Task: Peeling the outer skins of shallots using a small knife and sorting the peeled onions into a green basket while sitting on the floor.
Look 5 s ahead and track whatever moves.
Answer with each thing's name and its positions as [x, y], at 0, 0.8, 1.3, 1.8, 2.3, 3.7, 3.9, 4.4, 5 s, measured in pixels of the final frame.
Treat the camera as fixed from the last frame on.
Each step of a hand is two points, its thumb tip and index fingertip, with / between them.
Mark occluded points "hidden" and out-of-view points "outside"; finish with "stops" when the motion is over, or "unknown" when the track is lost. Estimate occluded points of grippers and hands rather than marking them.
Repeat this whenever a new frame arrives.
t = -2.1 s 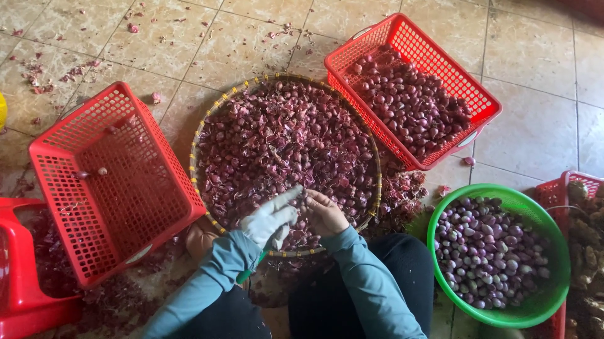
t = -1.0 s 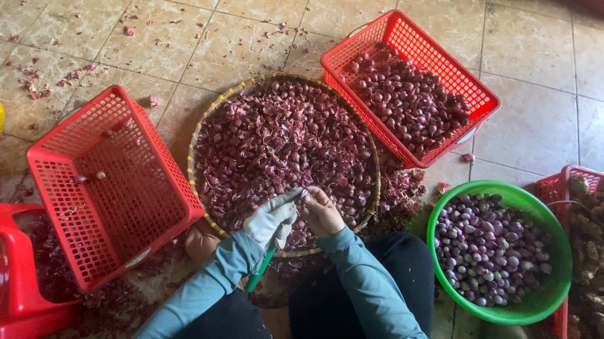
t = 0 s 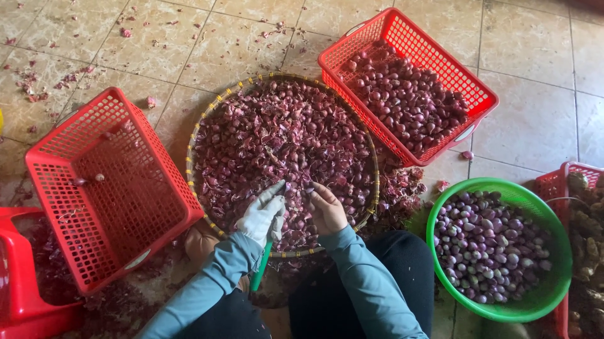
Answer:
left hand: [281, 199]/[282, 184] [284, 200]/[282, 183] [280, 199]/[280, 182] [280, 197]/[281, 182] [294, 210]/[294, 189] [284, 202]/[282, 184] [297, 212]/[297, 193] [280, 199]/[282, 194] [293, 211]/[298, 192]
right hand: [312, 193]/[312, 182] [349, 206]/[351, 194] [341, 187]/[338, 167] [352, 199]/[350, 194] [306, 206]/[308, 190] [305, 199]/[304, 188] [303, 199]/[303, 193] [304, 202]/[297, 194] [304, 201]/[306, 189]

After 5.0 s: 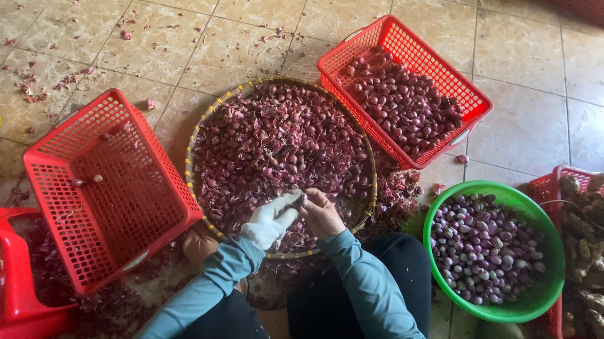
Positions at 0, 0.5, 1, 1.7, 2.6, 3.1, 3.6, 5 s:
small green-handled knife: [273, 232] [269, 236] [268, 243] [267, 242] [265, 239] [265, 240] [264, 242] [271, 245]
left hand: [292, 211]/[296, 193] [290, 213]/[293, 195] [288, 211]/[293, 193] [281, 205]/[284, 192] [278, 203]/[283, 188] [283, 205]/[284, 188] [282, 205]/[282, 189] [291, 216]/[299, 196]
right hand: [303, 202]/[305, 189] [304, 200]/[302, 188] [300, 201]/[302, 188] [302, 199]/[306, 189] [363, 189]/[360, 184] [341, 212]/[342, 209] [332, 192]/[328, 184] [307, 205]/[307, 195]

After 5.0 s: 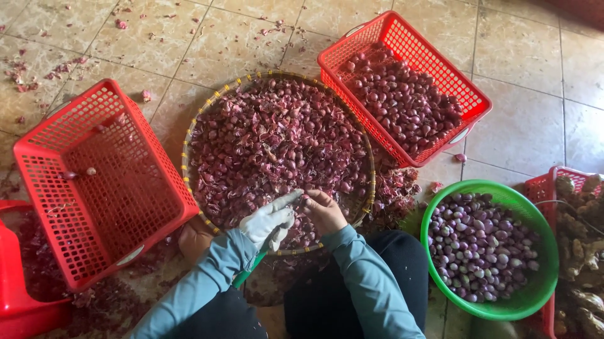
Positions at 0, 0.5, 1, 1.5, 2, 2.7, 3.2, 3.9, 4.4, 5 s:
small green-handled knife: [269, 240] [274, 240] [277, 227] [264, 235] [266, 243] [269, 237] [272, 239] [272, 235] [273, 223] [273, 235]
left hand: [290, 212]/[298, 191] [295, 208]/[298, 196] [300, 215]/[302, 199] [284, 202]/[285, 183] [289, 205]/[291, 198] [293, 211]/[296, 189] [297, 211]/[299, 192] [291, 208]/[295, 192] [297, 211]/[300, 197] [296, 211]/[298, 191]
right hand: [305, 201]/[306, 191] [301, 202]/[306, 195] [306, 200]/[303, 196] [303, 201]/[300, 189] [289, 211]/[296, 197] [304, 199]/[303, 188] stops

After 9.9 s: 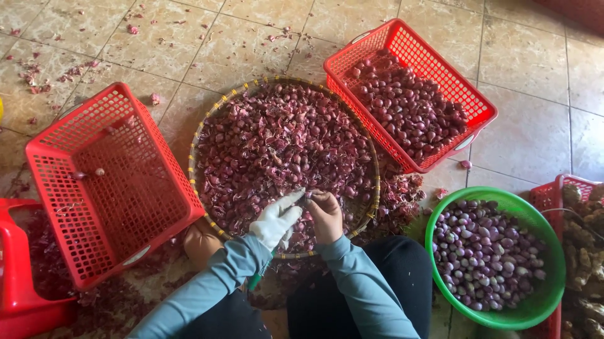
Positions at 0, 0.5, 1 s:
small green-handled knife: [277, 241] [278, 229] [270, 240]
left hand: [297, 209]/[299, 193] [300, 214]/[307, 196] [289, 204]/[289, 185]

